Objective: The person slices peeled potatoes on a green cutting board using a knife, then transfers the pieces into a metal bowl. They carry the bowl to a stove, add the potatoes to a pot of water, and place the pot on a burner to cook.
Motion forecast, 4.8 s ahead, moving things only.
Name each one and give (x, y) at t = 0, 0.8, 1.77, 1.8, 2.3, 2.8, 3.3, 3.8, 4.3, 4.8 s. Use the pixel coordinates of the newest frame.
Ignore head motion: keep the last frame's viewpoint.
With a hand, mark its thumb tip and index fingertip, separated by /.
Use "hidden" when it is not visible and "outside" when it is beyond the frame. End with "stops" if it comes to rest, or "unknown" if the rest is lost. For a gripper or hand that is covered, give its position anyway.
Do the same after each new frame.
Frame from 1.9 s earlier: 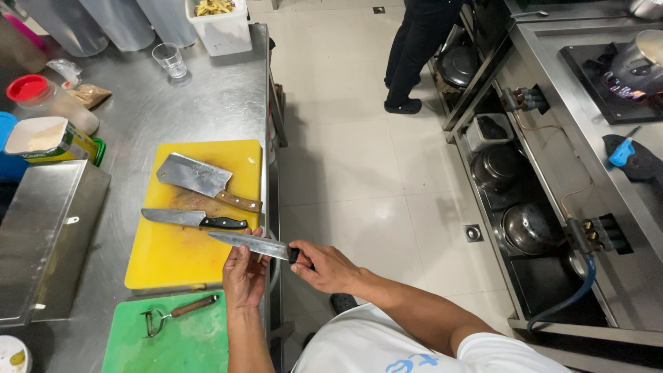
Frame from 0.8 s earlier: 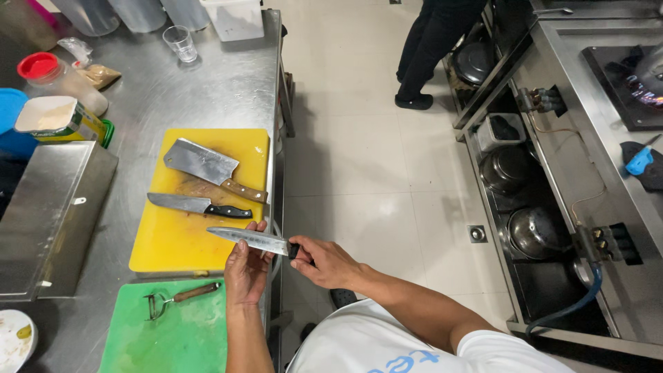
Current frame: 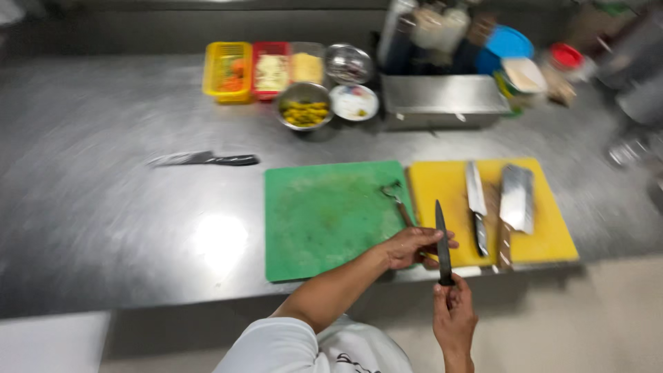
knife with pink and black handle: (444, 258) (415, 234) (406, 237) (406, 237) (404, 237) (401, 236) stops
left hand: (440, 233)/(452, 237) (406, 212)/(416, 213) (397, 216)/(405, 204) (397, 216)/(405, 204) (396, 217)/(404, 209) (393, 216)/(401, 211) (388, 213)/(398, 208) (391, 213)/(399, 210) (370, 187)/(389, 185) (375, 192)/(388, 191)
right hand: (439, 286)/(452, 275) (414, 265)/(427, 249) (407, 268)/(419, 253) (406, 268)/(418, 253) (404, 268)/(416, 253) (401, 267)/(412, 252) stops

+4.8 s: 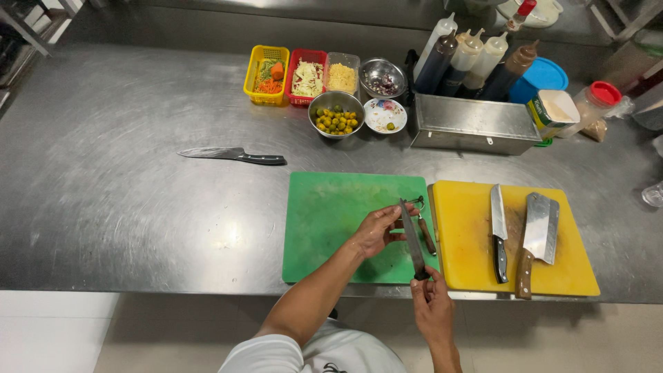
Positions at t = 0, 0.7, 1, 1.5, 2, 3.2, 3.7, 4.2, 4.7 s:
knife with pink and black handle: (415, 252) (413, 254) (412, 254) (407, 253) (406, 250) (386, 239) stops
left hand: (399, 208)/(411, 207) (397, 210)/(404, 199) (395, 211)/(402, 200) (388, 210)/(393, 196) (386, 207)/(390, 195) (407, 213)/(405, 208) (394, 221)/(397, 212) (352, 265)/(347, 242) (350, 280)/(337, 257)
right hand: (414, 282)/(426, 268) (412, 284)/(424, 271) (411, 285)/(423, 272) (405, 282)/(417, 268) (405, 279)/(415, 265) (430, 272)/(436, 260) (421, 254)/(427, 272) (381, 271)/(397, 248) (375, 271)/(388, 240)

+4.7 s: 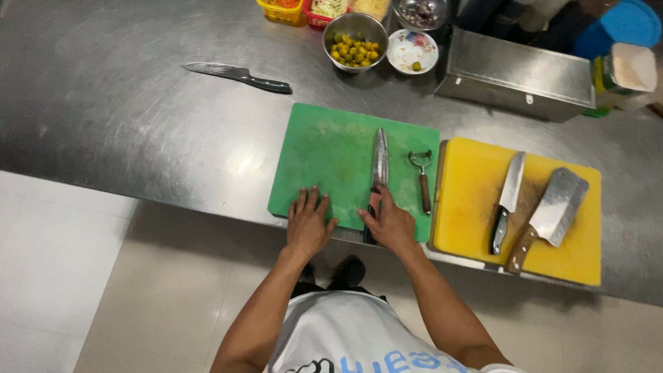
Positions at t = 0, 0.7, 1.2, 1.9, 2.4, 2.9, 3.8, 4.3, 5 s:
left hand: (334, 219)/(325, 195) (333, 221)/(325, 196) (332, 220)/(326, 194) (340, 224)/(329, 196) (460, 286)/(470, 259) outside outside outside outside
right hand: (360, 215)/(381, 188) outside (369, 356)/(356, 330) (375, 244)/(398, 223) (453, 319)/(465, 308) outside outside outside outside

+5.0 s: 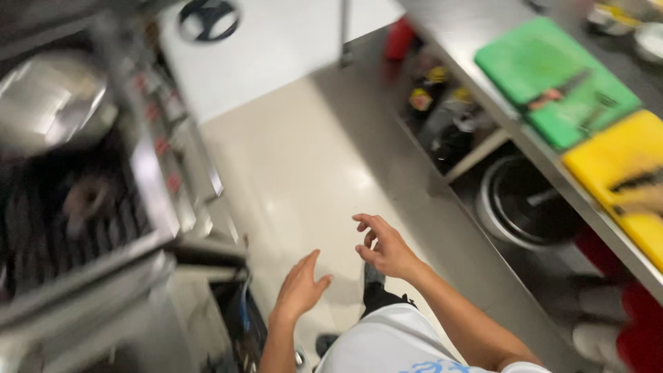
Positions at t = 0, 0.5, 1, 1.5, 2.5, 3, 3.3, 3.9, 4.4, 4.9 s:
left hand: (330, 276)/(314, 249) (396, 174)/(384, 145) (371, 69)/(360, 43) outside outside outside outside outside outside outside
right hand: (363, 247)/(356, 220) (441, 154)/(450, 128) (409, 59)/(420, 40) outside outside outside outside outside outside outside

